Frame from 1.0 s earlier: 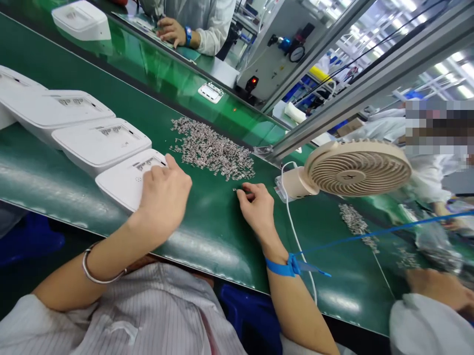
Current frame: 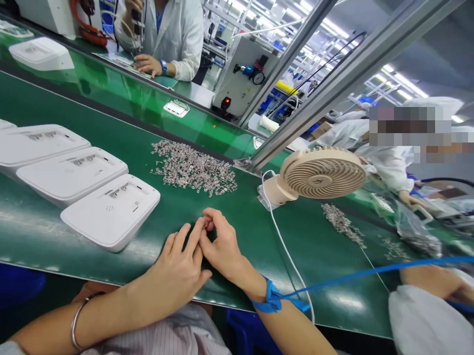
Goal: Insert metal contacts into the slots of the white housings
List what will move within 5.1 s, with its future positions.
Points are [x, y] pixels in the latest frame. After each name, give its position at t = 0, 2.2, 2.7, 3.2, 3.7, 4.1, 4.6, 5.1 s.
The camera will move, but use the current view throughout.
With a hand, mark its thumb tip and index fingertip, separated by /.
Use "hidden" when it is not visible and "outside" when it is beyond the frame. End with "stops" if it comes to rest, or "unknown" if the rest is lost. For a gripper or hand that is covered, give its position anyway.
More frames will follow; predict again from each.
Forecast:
left hand: [207, 267]/[206, 239] [178, 241]/[185, 219] [177, 241]/[178, 228] [178, 241]/[179, 233] [178, 241]/[179, 233] [177, 242]/[179, 234] [173, 240]/[176, 232] [177, 240]/[178, 232]
right hand: [205, 227]/[199, 218] [193, 224]/[186, 223] [188, 234]/[187, 235] [186, 234]/[185, 235] [186, 233]/[182, 233] [186, 233]/[183, 233] stops

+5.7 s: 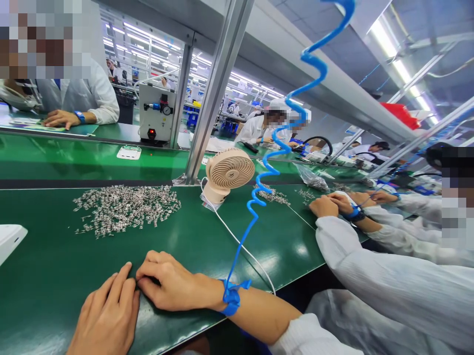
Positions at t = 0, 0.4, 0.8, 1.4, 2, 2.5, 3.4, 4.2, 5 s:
left hand: [133, 297]/[135, 286] [130, 298]/[134, 289] [131, 297]/[136, 284] [135, 296]/[135, 287] [132, 298]/[137, 282] [131, 298]/[135, 285] [132, 301]/[133, 292] [136, 296]/[130, 275] [131, 299]/[130, 286]
right hand: [141, 281]/[136, 285] [142, 284]/[135, 287] [140, 284]/[139, 290] [146, 282]/[142, 283] [140, 284]/[141, 288] [134, 298]/[137, 296] [136, 288]/[127, 293] [138, 285]/[133, 291] [143, 283]/[143, 292]

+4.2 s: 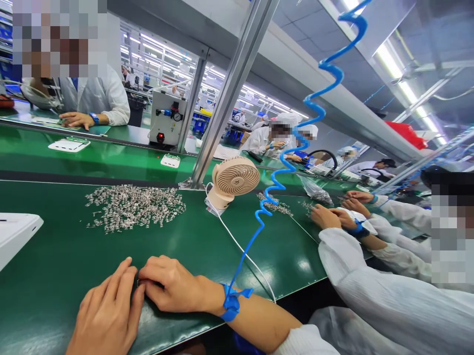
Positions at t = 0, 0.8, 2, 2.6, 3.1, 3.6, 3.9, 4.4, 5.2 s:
left hand: [141, 291]/[136, 270] [136, 294]/[135, 281] [133, 294]/[138, 282] [134, 294]/[138, 287] [134, 294]/[138, 285] stops
right hand: [144, 281]/[139, 286] [149, 279]/[149, 287] [146, 281]/[145, 289] [147, 282]/[150, 286] [148, 281]/[151, 285] [147, 280]/[143, 289] [146, 279]/[139, 284] stops

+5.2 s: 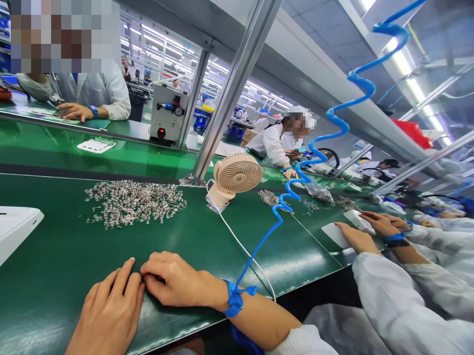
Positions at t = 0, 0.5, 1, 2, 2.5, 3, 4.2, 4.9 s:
white plastic housing: [337, 235] [337, 235] [252, 232] [265, 242] [267, 237] [211, 266] [138, 299] [136, 294]
left hand: [139, 288]/[138, 279] [137, 287]/[139, 276] [144, 287]/[141, 267] [143, 285]/[141, 271] [143, 287]/[139, 273] [153, 288]/[151, 258] [191, 321]/[192, 286] [194, 312]/[194, 279]
right hand: [148, 276]/[140, 280] [144, 277]/[141, 279] [233, 232]/[229, 232] [252, 237]/[246, 233] [255, 238]/[246, 233] [211, 278]/[203, 277] [191, 268]/[189, 270] [195, 263]/[192, 272]

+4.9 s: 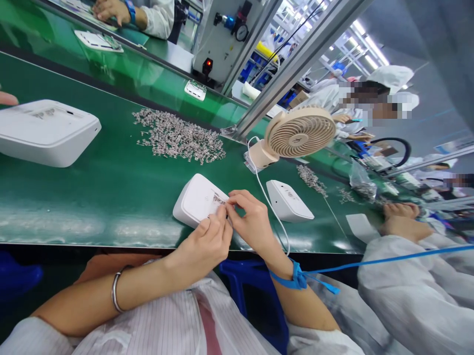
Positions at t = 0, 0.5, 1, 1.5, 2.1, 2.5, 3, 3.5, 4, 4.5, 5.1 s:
white plastic housing: [201, 203] [201, 203] [201, 203] [18, 148] stops
white plastic housing: [289, 201] [289, 201] [289, 201] [242, 201] [172, 200] [181, 205] [183, 205] [186, 204] [187, 200] stops
left hand: [224, 236]/[228, 214] [224, 233]/[227, 216] [223, 232]/[224, 214] [184, 205]/[187, 173] [203, 227]/[189, 210] [188, 230]/[184, 196] [183, 229]/[184, 198] [187, 229]/[185, 201] [194, 224]/[187, 196] [188, 206]/[187, 210] [187, 205]/[188, 214]
right hand: [230, 203]/[226, 209] [233, 213]/[223, 207] [234, 198]/[237, 197] unknown

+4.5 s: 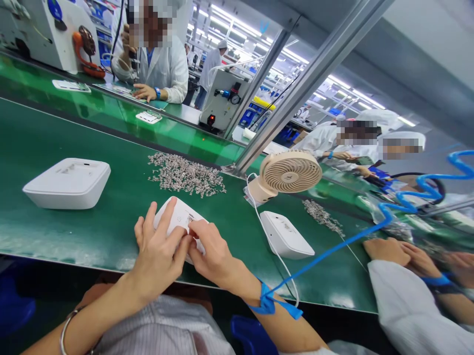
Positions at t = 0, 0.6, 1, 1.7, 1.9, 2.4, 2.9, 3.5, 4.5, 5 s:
white plastic housing: [181, 227] [181, 226] [177, 226] [176, 223] [175, 223] [175, 222] [139, 213] [55, 176] stops
white plastic housing: [286, 236] [286, 236] [286, 236] [286, 236] [286, 236] [286, 236] [286, 236] [223, 234] [185, 221] [186, 221]
left hand: [185, 234]/[185, 239] [184, 233]/[186, 243] [199, 250]/[199, 234] [205, 256]/[203, 236] [204, 254]/[202, 235] [198, 259]/[202, 237] [173, 229]/[170, 208] [187, 247]/[197, 222] [187, 244]/[185, 232] [188, 244]/[185, 232]
right hand: [195, 238]/[182, 232] [197, 241]/[187, 244] [207, 226]/[204, 230] [205, 225]/[202, 231] [206, 228]/[200, 229] [206, 234]/[196, 230] [245, 218]/[262, 211] [227, 251]/[238, 221] [230, 190]/[227, 192] [224, 191]/[221, 187]

